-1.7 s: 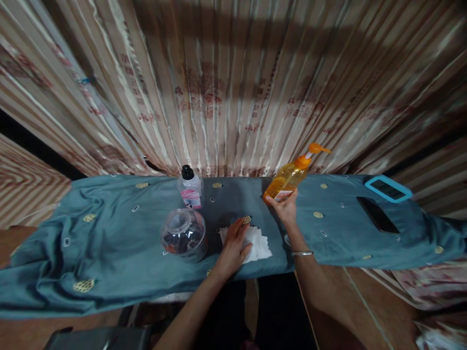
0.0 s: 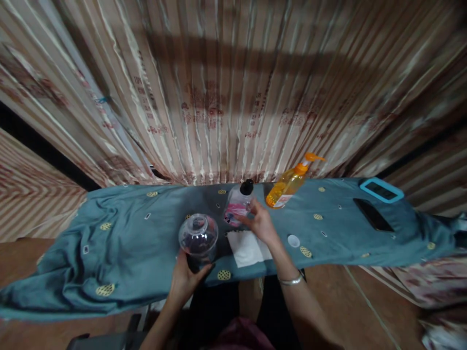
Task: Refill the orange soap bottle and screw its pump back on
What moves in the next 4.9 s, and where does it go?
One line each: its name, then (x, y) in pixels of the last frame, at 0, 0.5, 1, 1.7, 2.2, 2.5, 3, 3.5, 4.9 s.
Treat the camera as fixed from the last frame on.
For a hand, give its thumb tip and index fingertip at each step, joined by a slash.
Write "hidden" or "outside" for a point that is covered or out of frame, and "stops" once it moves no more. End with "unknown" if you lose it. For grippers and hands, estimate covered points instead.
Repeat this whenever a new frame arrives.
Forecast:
clear bottle with pink label and black cap: (239, 205) (254, 233) (254, 229) (248, 234) stops
right hand: (232, 215)/(239, 204) (250, 244)/(255, 233) (252, 242)/(263, 216) (248, 229)/(248, 216) (246, 234)/(251, 213) (248, 231)/(250, 215) (247, 231)/(251, 213) (245, 231)/(256, 216) (251, 226)/(251, 216)

